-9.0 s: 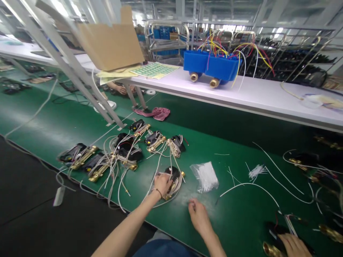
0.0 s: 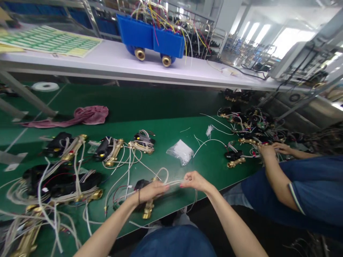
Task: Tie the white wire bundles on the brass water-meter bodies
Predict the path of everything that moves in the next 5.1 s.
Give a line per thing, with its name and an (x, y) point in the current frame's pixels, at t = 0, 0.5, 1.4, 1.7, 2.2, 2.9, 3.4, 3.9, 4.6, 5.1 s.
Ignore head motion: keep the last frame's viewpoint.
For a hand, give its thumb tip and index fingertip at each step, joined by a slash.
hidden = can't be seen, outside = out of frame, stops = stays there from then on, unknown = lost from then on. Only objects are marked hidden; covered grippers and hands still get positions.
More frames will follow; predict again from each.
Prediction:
brass water meter with black housing and white wires: (147, 198) (145, 200) (143, 199) (144, 201) (143, 204) (143, 200) (144, 200) (146, 191) stops
left hand: (168, 185)/(158, 193) (155, 166)/(156, 172) (143, 167)/(142, 173) (158, 172)/(157, 177) (154, 170)/(155, 179) (169, 181)/(169, 191) (162, 189)/(163, 193) (163, 179)/(165, 187) (155, 178)/(157, 184) unknown
right hand: (181, 187)/(186, 185) (183, 190)/(184, 196) (186, 181)/(186, 185) (165, 204)/(166, 207) (168, 203)/(164, 203) (165, 192)/(166, 176) (168, 185)/(167, 188) (175, 180)/(171, 173) (189, 156)/(190, 158) (191, 157)/(190, 160)

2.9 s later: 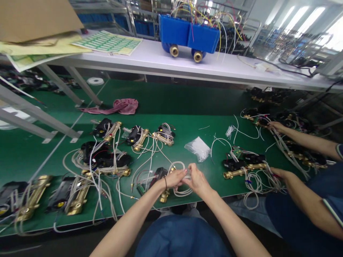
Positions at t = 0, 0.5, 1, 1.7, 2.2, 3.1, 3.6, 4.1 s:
brass water meter with black housing and white wires: (165, 183) (165, 184) (166, 177) (166, 174) (166, 175) (165, 177) stops
thin white wire tie: hidden hidden hidden hidden (208, 159) (200, 187) (184, 176) (183, 169)
left hand: (189, 171)/(187, 181) (182, 178)/(182, 181) (183, 169)/(183, 176) (176, 167)/(176, 173) unknown
right hand: (184, 181)/(186, 167) (186, 175)/(185, 178) (192, 172)/(189, 166) (207, 153)/(208, 155) (209, 154)/(208, 157) (211, 193)/(212, 199) (189, 177)/(189, 181) (187, 164)/(186, 167)

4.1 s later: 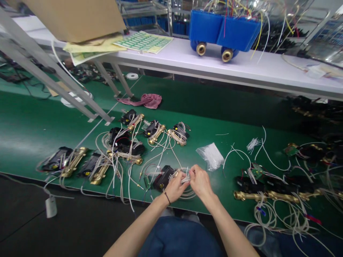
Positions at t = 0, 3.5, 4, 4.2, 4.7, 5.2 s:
brass water meter with black housing and white wires: (167, 179) hidden hidden hidden (159, 181) (163, 180)
thin white wire tie: (187, 175) hidden hidden hidden (184, 184) (188, 181)

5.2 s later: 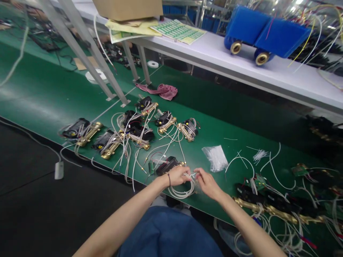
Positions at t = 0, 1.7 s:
brass water meter with black housing and white wires: (170, 168) (165, 173)
left hand: (191, 180)/(190, 178) (189, 173)/(192, 168)
right hand: (196, 176)/(193, 175) (191, 181)/(190, 176)

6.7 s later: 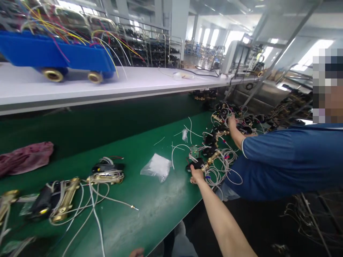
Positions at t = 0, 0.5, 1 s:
brass water meter with black housing and white wires: hidden (195, 170) (189, 173)

